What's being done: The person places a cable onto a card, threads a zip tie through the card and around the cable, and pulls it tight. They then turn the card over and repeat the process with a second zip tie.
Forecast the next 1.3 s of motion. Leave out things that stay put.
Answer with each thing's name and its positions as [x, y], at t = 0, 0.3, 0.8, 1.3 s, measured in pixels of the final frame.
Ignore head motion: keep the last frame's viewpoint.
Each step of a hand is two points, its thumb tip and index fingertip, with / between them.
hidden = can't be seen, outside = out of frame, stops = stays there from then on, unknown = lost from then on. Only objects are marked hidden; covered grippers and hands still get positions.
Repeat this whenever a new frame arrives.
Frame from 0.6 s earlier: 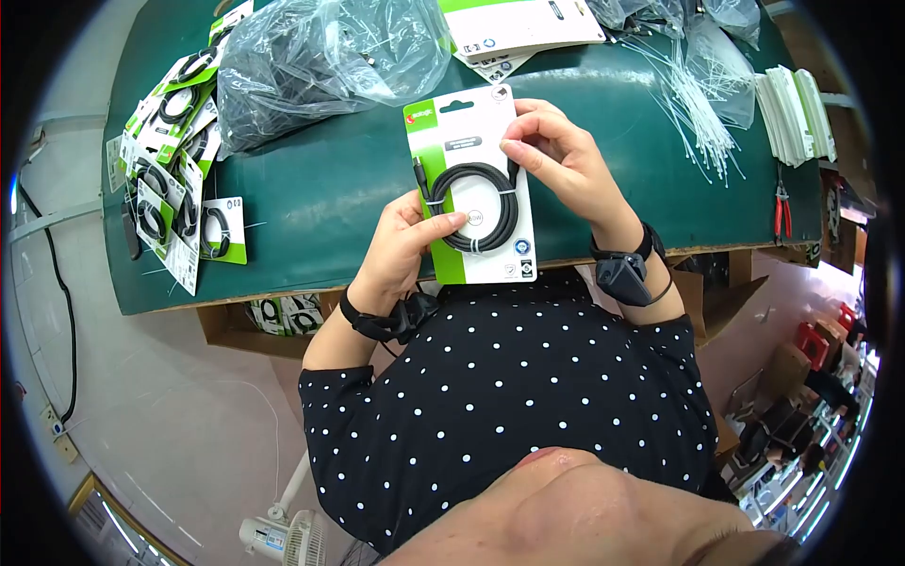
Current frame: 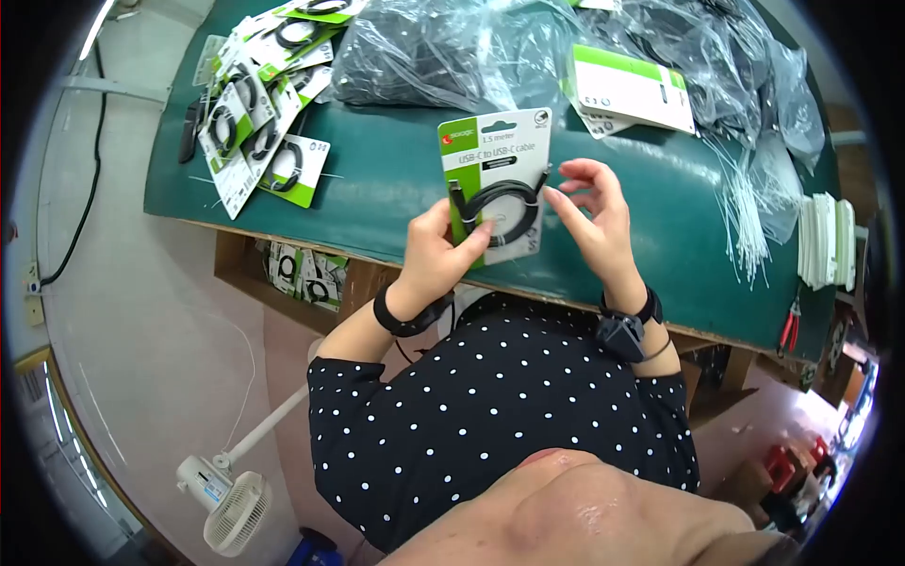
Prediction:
green and white card with coiled black cable: [496, 187] [537, 209] [536, 224] [545, 231]
left hand: [493, 232]/[488, 212] [504, 251]/[499, 235] [510, 264]/[507, 249] [519, 274]/[514, 260]
right hand: [552, 199]/[562, 168] [559, 215]/[561, 194] [573, 222]/[569, 209] [588, 227]/[578, 226]

